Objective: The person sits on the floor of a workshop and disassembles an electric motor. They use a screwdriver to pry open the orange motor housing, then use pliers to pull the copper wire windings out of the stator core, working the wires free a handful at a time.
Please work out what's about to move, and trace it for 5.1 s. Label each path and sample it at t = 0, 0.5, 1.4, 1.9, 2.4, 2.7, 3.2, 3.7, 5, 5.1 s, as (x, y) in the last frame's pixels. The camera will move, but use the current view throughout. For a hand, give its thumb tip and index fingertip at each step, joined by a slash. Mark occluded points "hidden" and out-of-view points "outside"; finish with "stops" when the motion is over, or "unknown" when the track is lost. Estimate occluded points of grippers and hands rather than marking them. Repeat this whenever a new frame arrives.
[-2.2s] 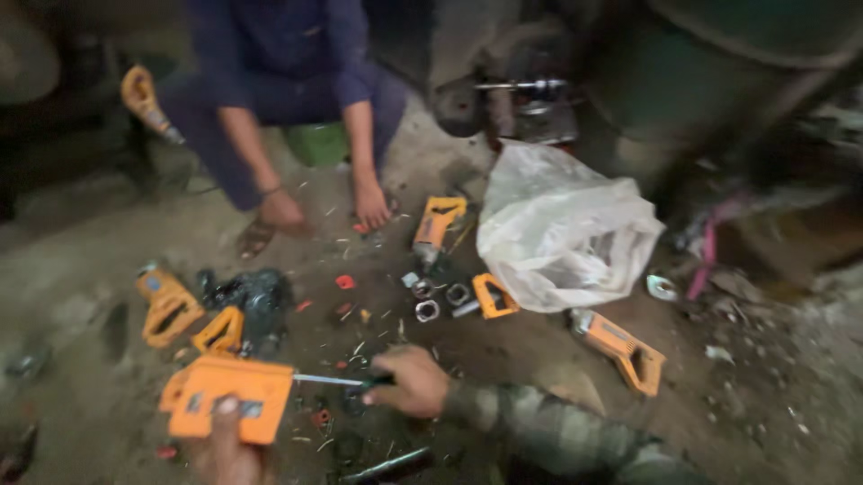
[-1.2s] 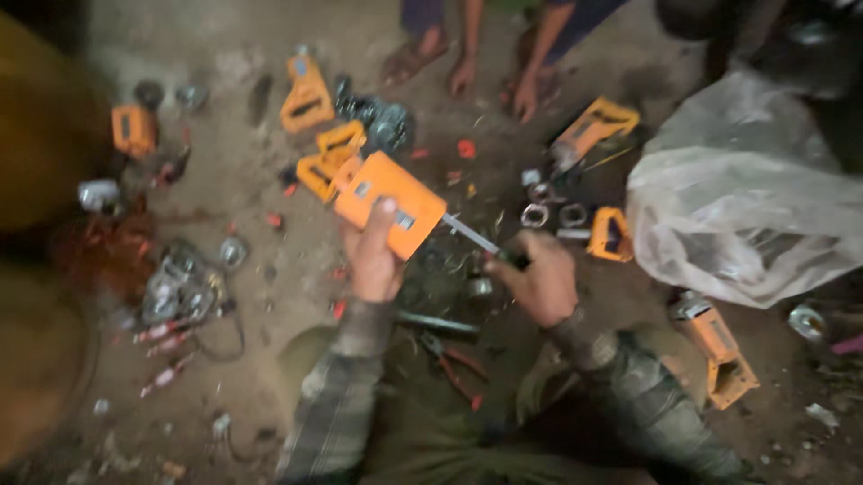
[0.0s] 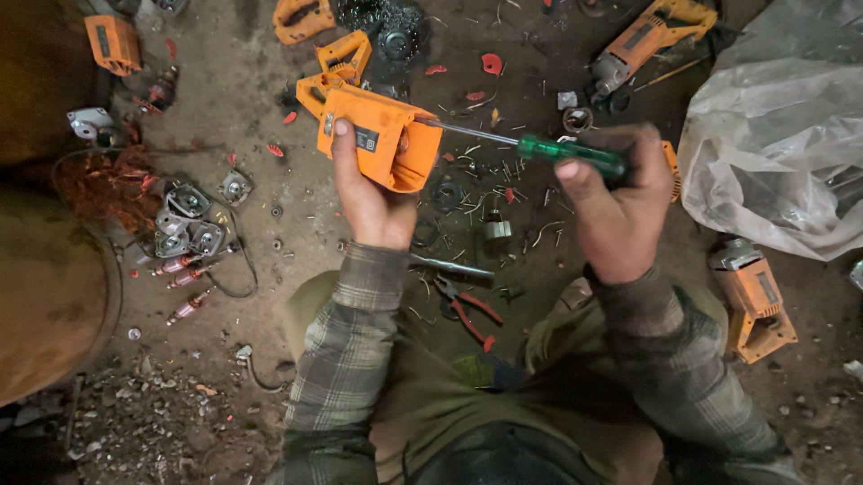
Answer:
orange motor housing: (379, 137) (371, 137) (379, 138) (376, 138) (373, 140) (374, 139) (377, 139) (375, 136) (381, 113) (395, 115)
green-handled screwdriver: (519, 143) (501, 148) (513, 151) (506, 154) (505, 154) (511, 155) (512, 160) (513, 156) (625, 84) (500, 152)
left hand: (337, 130)/(361, 109) (323, 131)/(366, 107) (335, 128)/(373, 109) (331, 127)/(367, 109) (329, 130)/(367, 108) (332, 129)/(366, 110) (336, 130)/(366, 111) (336, 128)/(365, 108) (423, 153)/(330, 92) (431, 151)/(343, 90)
right hand: (564, 159)/(589, 147) (539, 181)/(551, 160) (541, 182)/(561, 167) (540, 194)/(562, 168) (535, 194)/(562, 155) (544, 185)/(557, 163) (545, 191)/(558, 174) (542, 196)/(560, 166) (636, 143)/(641, 131) (544, 189)/(538, 167)

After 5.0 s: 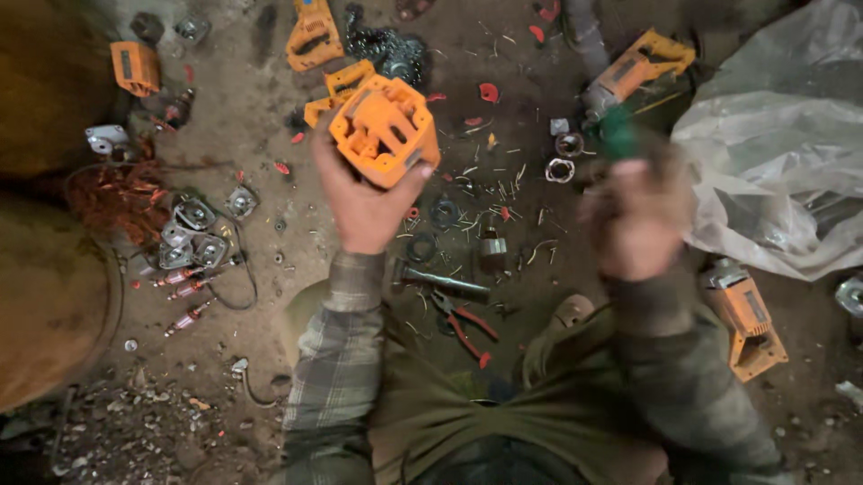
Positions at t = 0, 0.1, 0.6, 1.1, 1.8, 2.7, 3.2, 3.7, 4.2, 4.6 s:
orange motor housing: (384, 131) (398, 133) (378, 125) (401, 151) (434, 155) (428, 154) (430, 163) (439, 162) (444, 160) (456, 157)
green-handled screwdriver: (610, 108) (495, 169) (544, 136) (528, 167) (543, 161) (550, 154) (580, 173) (501, 154) (511, 147) (530, 150)
stator core with copper windings: hidden hidden hidden (440, 190) hidden hidden (453, 199) (464, 197) (473, 191) (481, 187)
left hand: (423, 168)/(337, 111) (430, 166)/(350, 109) (422, 159)/(342, 114) (369, 140)/(405, 128) (417, 152)/(404, 121) (405, 153)/(398, 127) (369, 148)/(417, 128) (378, 149)/(423, 125) (375, 151)/(428, 122) (393, 143)/(445, 120)
right hand: (621, 161)/(626, 150) (536, 204)/(531, 184) (518, 212)/(521, 202) (485, 228)/(481, 214) (487, 208)/(492, 197) (495, 193)/(490, 192) (499, 205)/(513, 188) (477, 209)/(486, 203) (487, 194)/(499, 200) (501, 196)/(503, 206)

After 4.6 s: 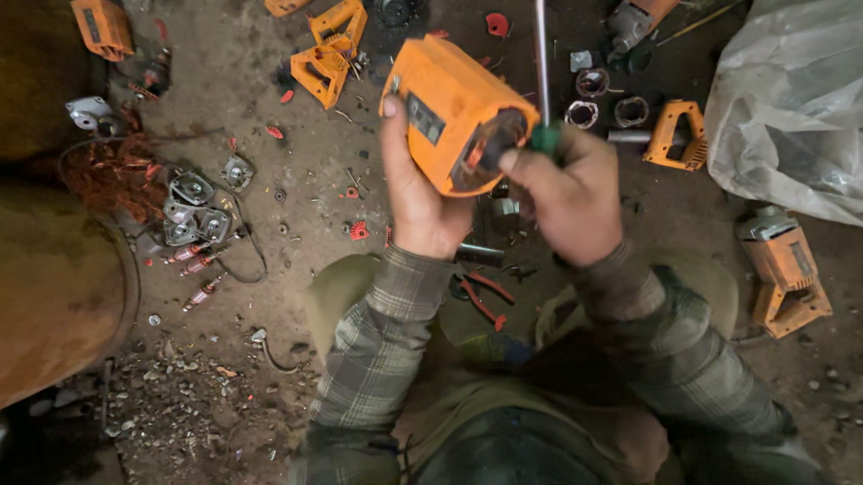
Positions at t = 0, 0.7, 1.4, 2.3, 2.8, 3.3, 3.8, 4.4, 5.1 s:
orange motor housing: (457, 115) (451, 105) (444, 100) (449, 130) (428, 119) (349, 166) (354, 163) (356, 170) (340, 185)
green-handled screwdriver: (545, 101) (541, 118) (550, 120) (585, 109) (591, 145) (647, 172) (599, 193) (540, 125) (476, 211)
stator core with copper windings: (488, 148) (503, 151) (498, 150) hidden hidden hidden hidden hidden (379, 213)
left hand: (383, 104)/(443, 68) (391, 133)/(443, 90) (363, 110)/(416, 61) (448, 199)/(426, 102) (463, 194)/(366, 75) (398, 185)/(304, 141) (377, 194)/(311, 159) (388, 198)/(307, 150) (287, 195)/(307, 162)
right hand: (510, 158)/(514, 169) (510, 158)/(501, 163) (501, 159)/(495, 160) (547, 168)/(508, 158) (554, 179)/(543, 182) (602, 244)/(609, 250) (594, 274)/(590, 271) (509, 211)/(507, 216) (486, 245)/(501, 242)

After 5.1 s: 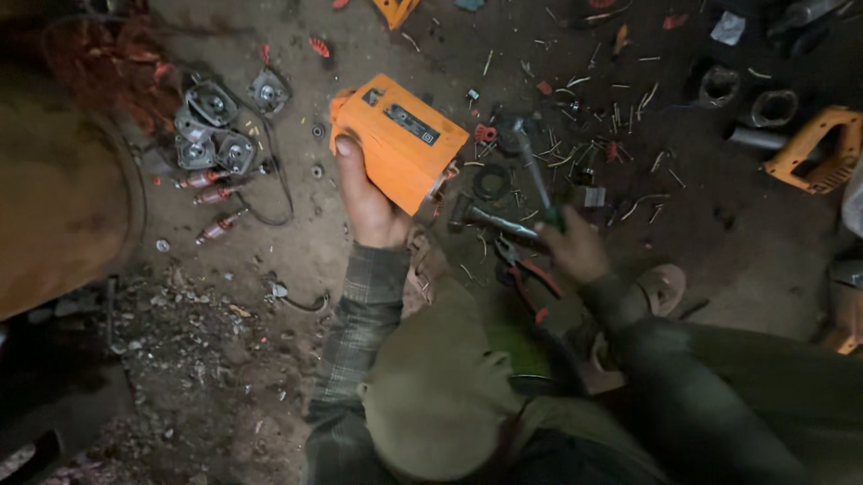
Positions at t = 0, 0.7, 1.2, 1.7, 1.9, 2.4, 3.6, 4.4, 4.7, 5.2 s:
orange motor housing: (399, 140) (372, 210) (329, 119) (364, 109) (377, 142) (389, 155) (350, 113) outside outside (159, 14)
red-handled pliers: (525, 275) (519, 284) (531, 252) (537, 365) (551, 371) (545, 383) (590, 301) (584, 292) (593, 306) (594, 311)
stator core with copper windings: (440, 183) (412, 232) hidden hidden hidden hidden (575, 201) (585, 202) (575, 195) (556, 234)
left hand: (337, 147)/(361, 102) (323, 208)/(341, 179) (204, 164)/(252, 75) (221, 286)/(289, 96) (305, 427)/(263, 137) (322, 409)/(318, 137) (316, 116)/(323, 80) (341, 99)/(338, 80) (401, 151)/(392, 116) (571, 292)/(556, 162)
right hand: (538, 226)/(554, 224) (515, 303)/(533, 278) (538, 291)/(514, 237) (551, 376)/(504, 313) (558, 372)/(518, 307) (559, 378)/(512, 305) (584, 324)/(570, 273) (578, 292)/(574, 281) (593, 333)/(568, 271) (596, 341)/(568, 280)

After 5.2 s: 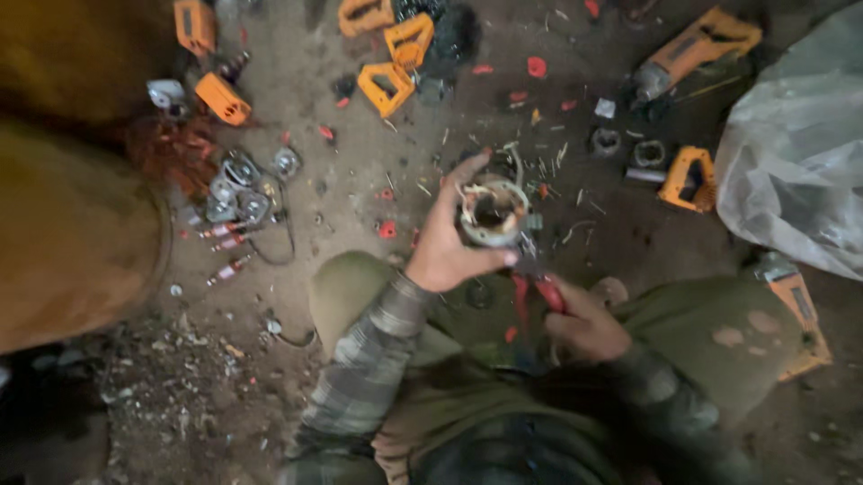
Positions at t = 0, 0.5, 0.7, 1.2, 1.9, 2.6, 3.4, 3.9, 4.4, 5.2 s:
red-handled pliers: (535, 283) (540, 282) (539, 279) (542, 268) (557, 258) (596, 221) (616, 184) (573, 181) (535, 281) (507, 284)
stator core with copper windings: (491, 212) (466, 190) (463, 189) (459, 184) (464, 189) (504, 214) (517, 220) (497, 199) (465, 190) (447, 232)
left hand: (510, 259)/(482, 159) (437, 187)/(474, 160) (428, 180)/(474, 162) (421, 174)/(471, 166) (413, 170)/(477, 164) (510, 257)/(509, 176) (514, 227)/(526, 182) (474, 174)/(491, 170) (448, 175)/(456, 154) (455, 251)/(447, 204)
right hand: (551, 329)/(522, 281) (553, 334)/(522, 292) (538, 329)/(524, 287) (550, 327)/(522, 271) (555, 326)/(531, 290) (566, 286)/(565, 241) (548, 223)/(562, 204) (542, 224)/(538, 212) (543, 350)/(517, 298) (507, 355)/(489, 294)

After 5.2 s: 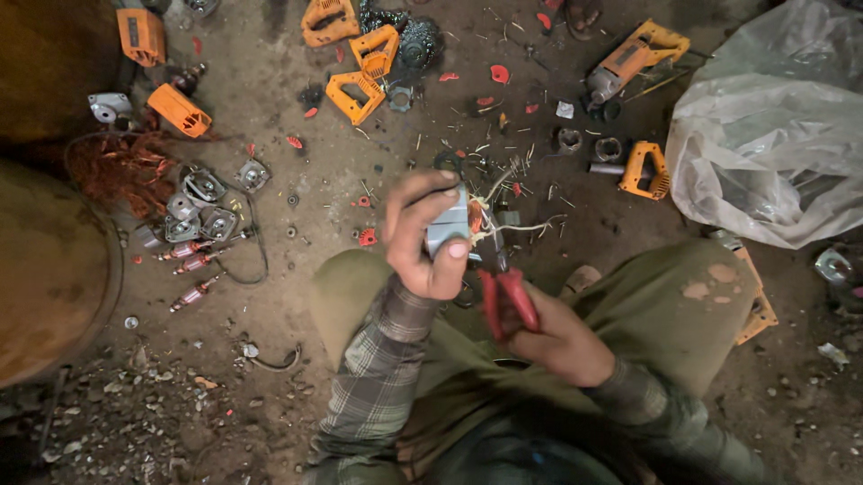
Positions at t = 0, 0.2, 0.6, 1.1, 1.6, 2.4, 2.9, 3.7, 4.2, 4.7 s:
red-handled pliers: (500, 276) (497, 273) (500, 279) (496, 286) (497, 269) (535, 280) (504, 277) (506, 260) (510, 274) (528, 273)
stator core with copper windings: (453, 221) (457, 225) (469, 236) (468, 235) (446, 220) (445, 214) (459, 215) (472, 213) (473, 213) (460, 222)
left hand: (464, 238)/(450, 194) (467, 244)/(453, 198) (484, 263)/(475, 214) (482, 257)/(465, 207) (422, 208)/(436, 182) (418, 181)/(450, 174) (450, 209)/(454, 180) (468, 212)/(457, 177) (485, 223)/(466, 182) (431, 187)/(468, 184)
right hand: (509, 345)/(484, 288) (504, 341)/(480, 282) (512, 349)/(481, 284) (494, 337)/(489, 265) (497, 331)/(499, 259) (551, 336)/(519, 288) (511, 338)/(494, 281) (518, 315)/(508, 249) (502, 324)/(495, 258) (546, 330)/(532, 261)

